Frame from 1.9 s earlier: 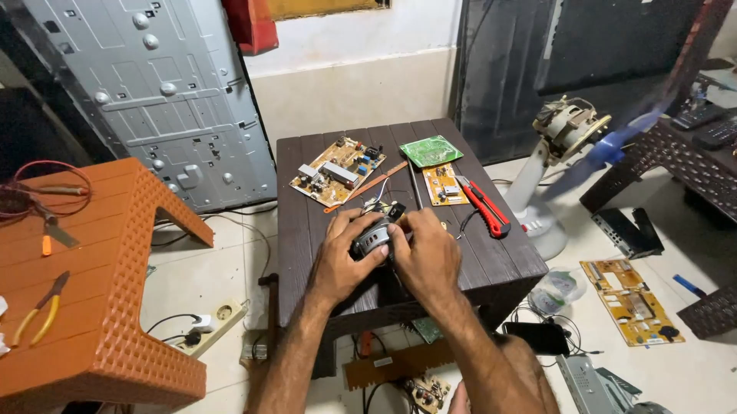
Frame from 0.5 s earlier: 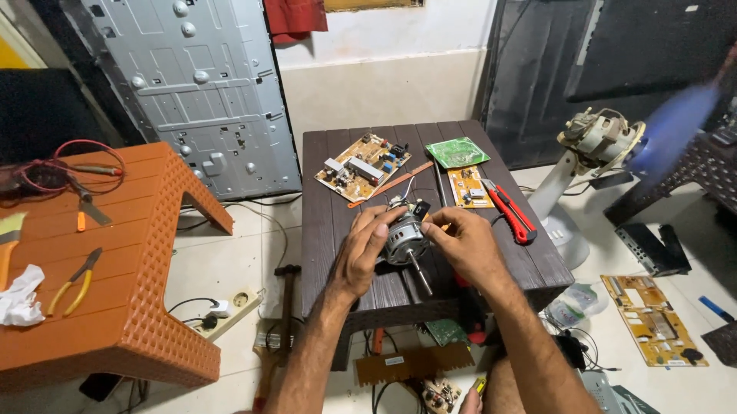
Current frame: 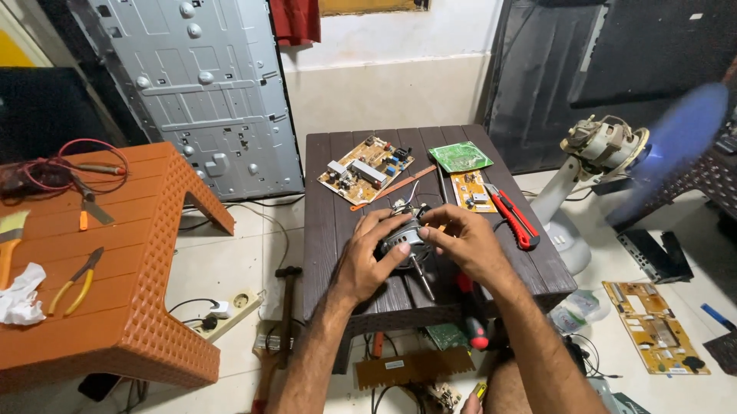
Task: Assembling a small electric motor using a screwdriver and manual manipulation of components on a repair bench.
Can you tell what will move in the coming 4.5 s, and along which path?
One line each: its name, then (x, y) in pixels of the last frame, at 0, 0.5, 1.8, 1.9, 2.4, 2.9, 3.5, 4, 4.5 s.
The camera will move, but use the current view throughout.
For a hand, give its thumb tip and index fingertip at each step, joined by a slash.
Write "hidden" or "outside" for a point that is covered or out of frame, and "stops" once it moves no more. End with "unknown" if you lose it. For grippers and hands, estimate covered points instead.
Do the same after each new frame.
small silver electric motor with wires: (405, 239) (404, 239) (422, 250) (430, 261) (477, 344) (490, 358) (475, 354) (421, 272) (404, 238)
long screwdriver with red and black handle: (464, 279) (464, 279) (464, 279) (464, 279) (464, 279) (464, 279) (464, 279) (464, 279) (455, 246)
left hand: (406, 247)/(410, 217) (416, 255)/(410, 218) (429, 284)/(416, 258) (432, 291)/(419, 275) (450, 348)/(465, 341) (450, 387)/(478, 373) (447, 355)/(459, 345) (436, 297)/(423, 256) (415, 254)/(404, 218)
right hand: (422, 232)/(422, 219) (422, 231)/(421, 218) (442, 271)/(445, 244) (452, 288)/(460, 257) (537, 363)/(519, 311) (554, 381)/(529, 341) (527, 399)/(529, 371) (443, 271)/(438, 251) (448, 284)/(463, 261)

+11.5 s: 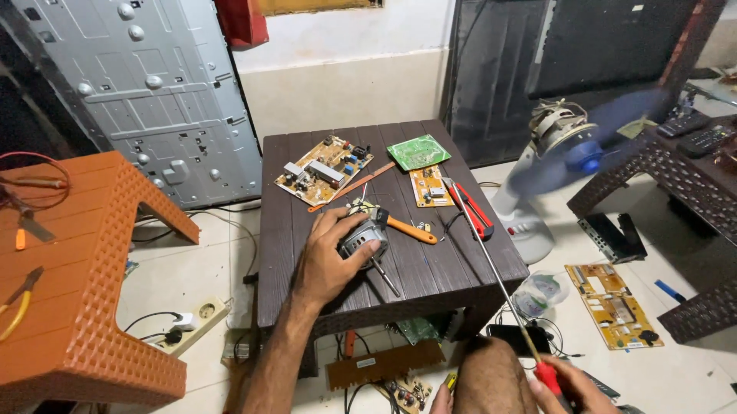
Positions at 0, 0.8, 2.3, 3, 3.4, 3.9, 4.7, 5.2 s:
long screwdriver with red and black handle: (515, 313) (435, 224) (398, 178) stops
left hand: (375, 243)/(367, 215) (374, 256)/(370, 228) (373, 260)/(368, 217) (372, 260)/(368, 219) (375, 264)/(372, 221) (375, 265)/(373, 228) stops
right hand: (531, 385)/(539, 354) (444, 245)/(441, 237) (379, 223)/(370, 221) (378, 226)/(371, 221) (378, 229)/(377, 223) (381, 228)/(382, 217) (379, 227)/(378, 218) (388, 226)/(384, 220)

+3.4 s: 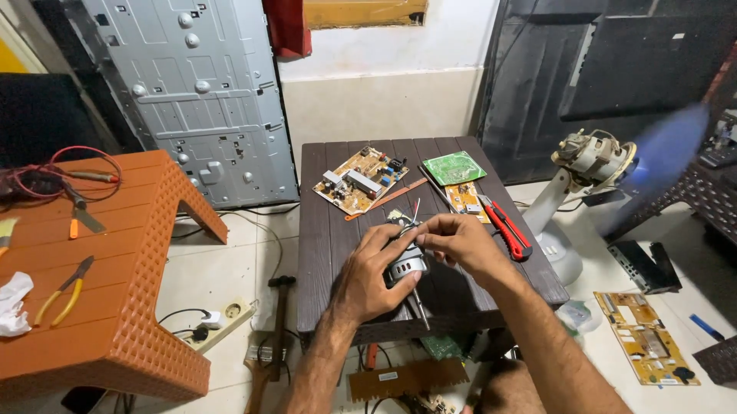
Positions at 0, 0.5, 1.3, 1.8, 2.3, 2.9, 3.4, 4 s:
right hand: (418, 241)/(416, 236) (421, 241)/(421, 230) (419, 240)/(418, 231) (429, 239)/(425, 233) (427, 245)/(420, 234) (426, 247)/(419, 238) (427, 244)/(420, 236) (444, 249)/(440, 243)

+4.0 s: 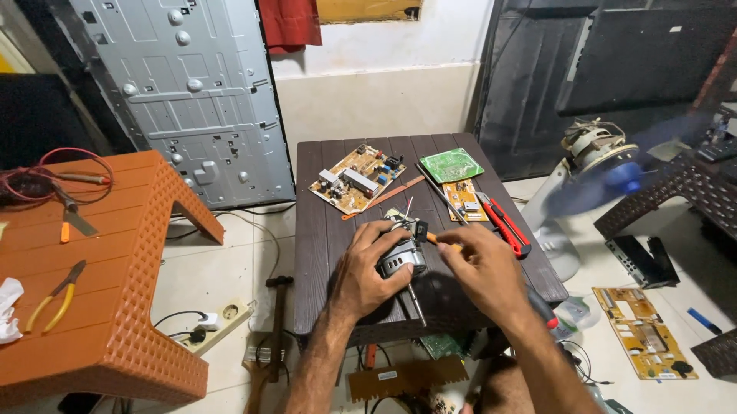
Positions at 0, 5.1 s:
left hand: (411, 269)/(409, 237) (406, 253)/(399, 225)

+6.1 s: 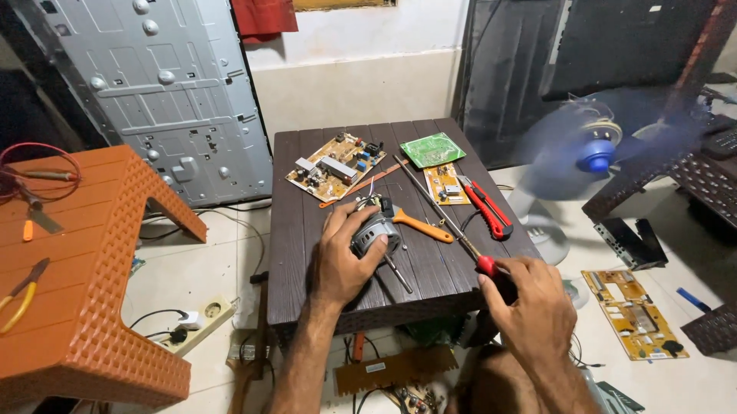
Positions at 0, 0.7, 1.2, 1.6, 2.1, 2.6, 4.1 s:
long screwdriver with red and black handle: (463, 239) (463, 263) stops
left hand: (382, 239)/(377, 210) (386, 242)/(380, 211) (389, 248)/(381, 205) (394, 253)/(385, 207) stops
right hand: (482, 278)/(494, 263) (435, 224)/(436, 224) (381, 209)/(381, 202) (381, 217)/(382, 212) (391, 218)/(391, 218) (396, 219)/(395, 221) (395, 225)/(390, 220)

